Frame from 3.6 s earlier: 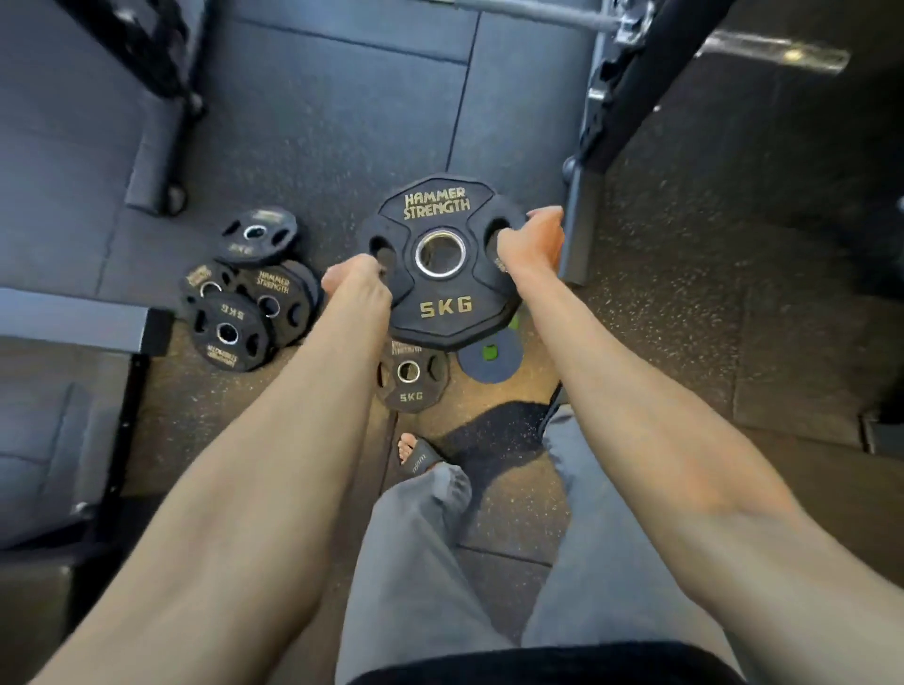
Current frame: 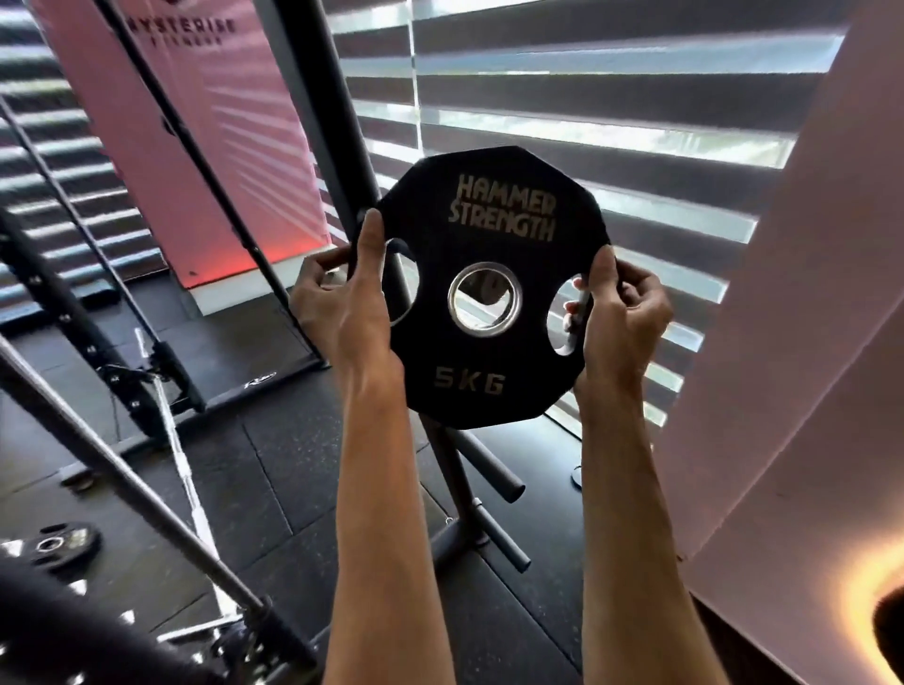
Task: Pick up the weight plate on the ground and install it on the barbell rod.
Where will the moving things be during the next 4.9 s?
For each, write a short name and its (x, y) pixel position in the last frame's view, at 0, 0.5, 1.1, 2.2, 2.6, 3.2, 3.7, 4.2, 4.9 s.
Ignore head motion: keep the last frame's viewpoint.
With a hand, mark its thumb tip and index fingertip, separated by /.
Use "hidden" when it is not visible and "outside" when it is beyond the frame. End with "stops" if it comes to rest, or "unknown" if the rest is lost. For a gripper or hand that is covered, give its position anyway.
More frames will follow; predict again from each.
black 5 kg weight plate: (484, 294) (491, 276) (442, 248) (401, 242) stops
left hand: (382, 210)/(369, 249) (404, 224)/(390, 252) (370, 209)/(357, 227) (267, 383)/(266, 389) outside outside outside outside outside
right hand: (601, 246)/(600, 262) (579, 231)/(573, 241) (515, 217)/(504, 201) (414, 319)/(408, 323) (159, 663)/outside outside outside outside outside

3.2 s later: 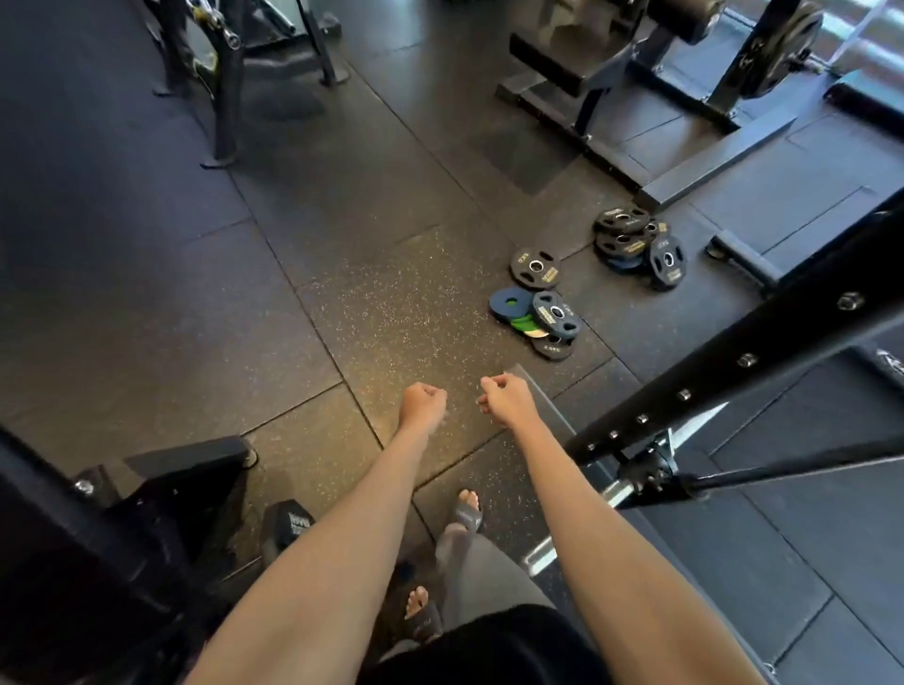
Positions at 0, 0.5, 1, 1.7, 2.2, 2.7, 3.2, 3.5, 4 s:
black 5 kg weight plate: (535, 268) (535, 268) (535, 268) (535, 268) (537, 267) (534, 269) (541, 240) (571, 197) (601, 120)
left hand: (439, 390)/(442, 393) (471, 263)/(473, 267) (509, 187)/(508, 193) (515, 228)/(515, 232) (539, 252)/(538, 245) (533, 252)/(534, 246) (527, 232)/(520, 234) (561, 182)/(557, 185) (605, 111)/(607, 105)
right hand: (480, 378)/(479, 387) (503, 262)/(500, 275) (538, 200)/(531, 210) (532, 237)/(527, 239) (527, 279)/(533, 297) (533, 283)/(540, 293) (561, 251)/(569, 258) (586, 209)/(592, 225) (603, 129)/(608, 146)

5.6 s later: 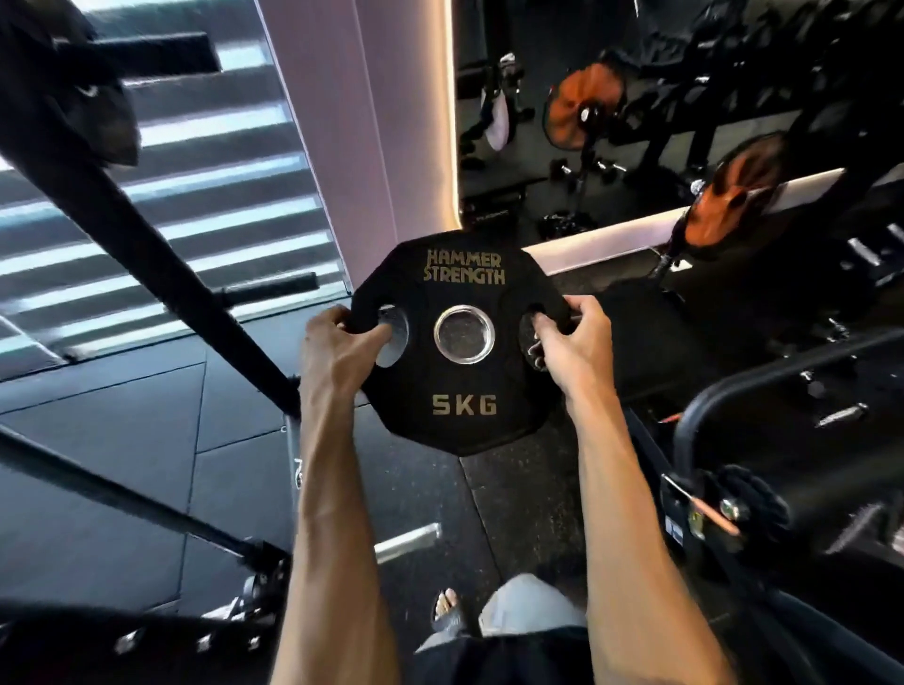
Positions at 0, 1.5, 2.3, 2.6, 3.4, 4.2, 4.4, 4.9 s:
black 5 kg weight plate: (463, 338) (217, 68) (169, 70) (127, 75) (83, 70) hidden hidden hidden
right hand: (536, 298)/(549, 288) (253, 37)/(253, 31) (207, 45)/(202, 34) (167, 42)/(148, 24) (221, 227)/(207, 238) (498, 494)/(489, 501) (490, 549)/(484, 559) outside

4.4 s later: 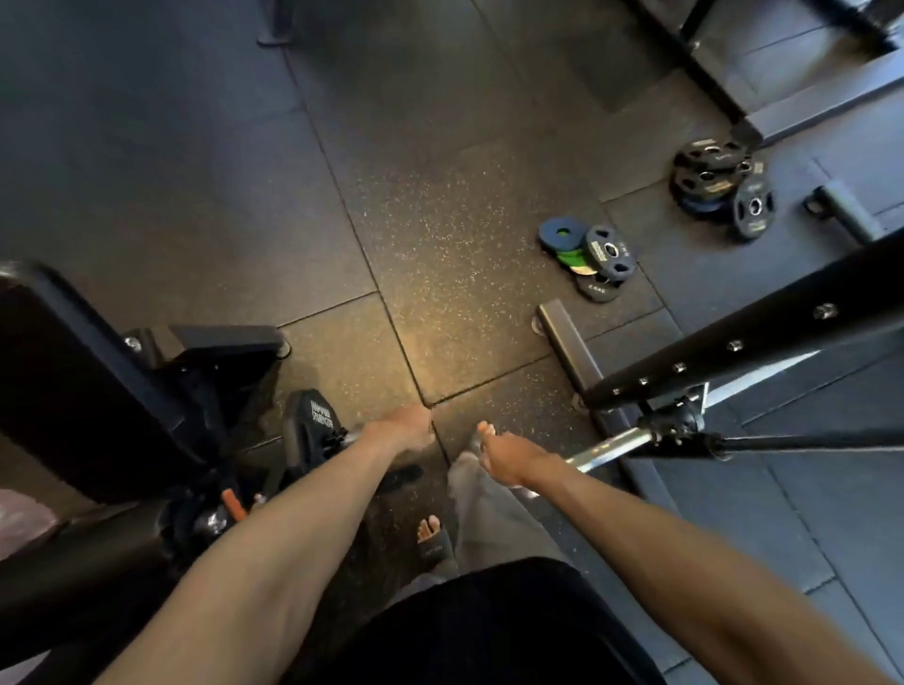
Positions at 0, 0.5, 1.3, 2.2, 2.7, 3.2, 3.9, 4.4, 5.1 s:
black 5 kg weight plate: (609, 251) (609, 251) (609, 251) (609, 251) (609, 254) (647, 209) (678, 75) (606, 122) (550, 446)
left hand: (433, 429)/(425, 430) (502, 247)/(498, 255) (569, 148)/(566, 152) (615, 214)/(614, 213) (596, 237)/(594, 236) (652, 190)/(653, 196) (718, 80)/(730, 69) (672, 129)/(676, 132) (655, 460)/(660, 461)
right hand: (491, 447)/(494, 442) (536, 276)/(538, 287) (582, 173)/(574, 184) (623, 243)/(623, 253) (618, 272)/(620, 283) (639, 232)/(634, 247) (640, 78)/(624, 92) (548, 106)/(526, 133) (454, 476)/(437, 469)

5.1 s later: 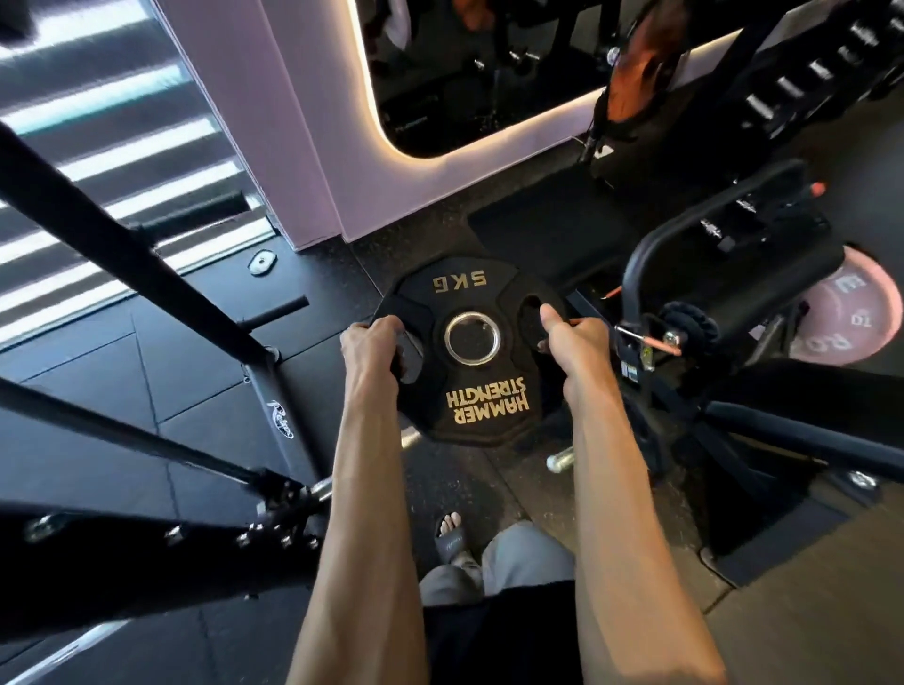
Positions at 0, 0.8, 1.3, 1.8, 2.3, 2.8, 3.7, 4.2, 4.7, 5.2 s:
black 5 kg weight plate: (472, 343) (437, 85) (271, 16) outside outside outside hidden hidden hidden hidden
left hand: (402, 333)/(398, 333) (373, 61)/(384, 100) outside/(204, 6) outside outside outside (345, 307)/(344, 309) (538, 454)/(535, 455) outside/(556, 673) outside
right hand: (541, 307)/(547, 325) (467, 56)/(479, 80) outside outside outside outside (270, 266)/(278, 282) (503, 456)/(491, 459) (515, 679)/(505, 668) outside

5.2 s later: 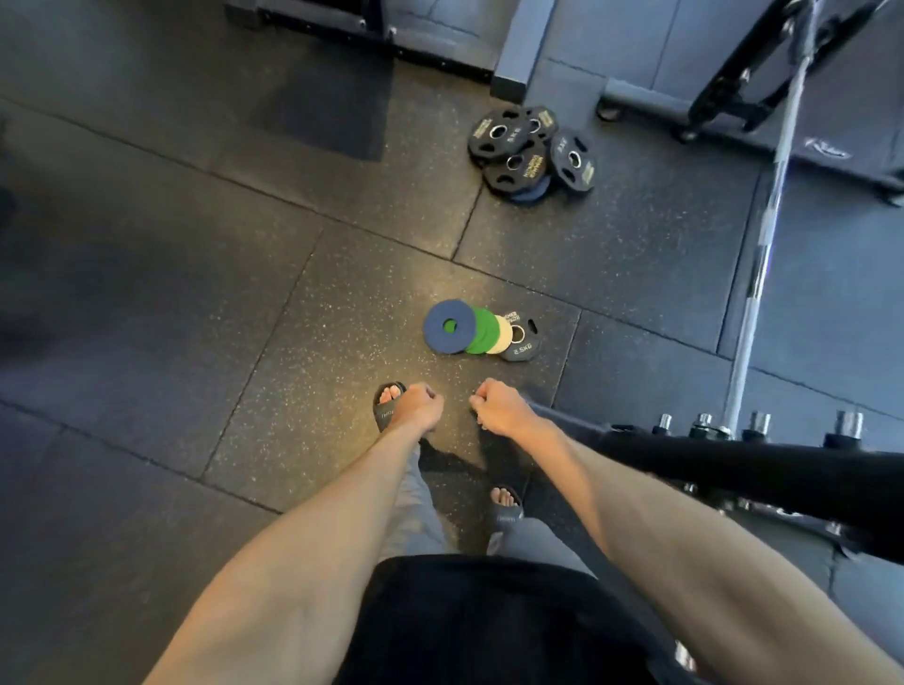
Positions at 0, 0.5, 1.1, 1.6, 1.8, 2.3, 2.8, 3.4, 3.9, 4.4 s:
small black 2.5 kg weight plate: (517, 336) (517, 336) (517, 336) (519, 332) (519, 333) (535, 327) (575, 329) (648, 639) outside hidden
left hand: (437, 397)/(438, 406) (434, 309)/(433, 313) (490, 319)/(487, 322) (515, 331)/(517, 304) (512, 326)/(517, 305) (533, 323)/(540, 296) (577, 326)/(597, 290) (647, 646)/(752, 591) outside unknown
right hand: (472, 398)/(477, 404) (462, 327)/(466, 335) (505, 345)/(505, 350) (518, 335)/(545, 347) (517, 339)/(543, 344) (537, 334)/(565, 338) (573, 335)/(601, 356) (646, 661)/outside outside unknown

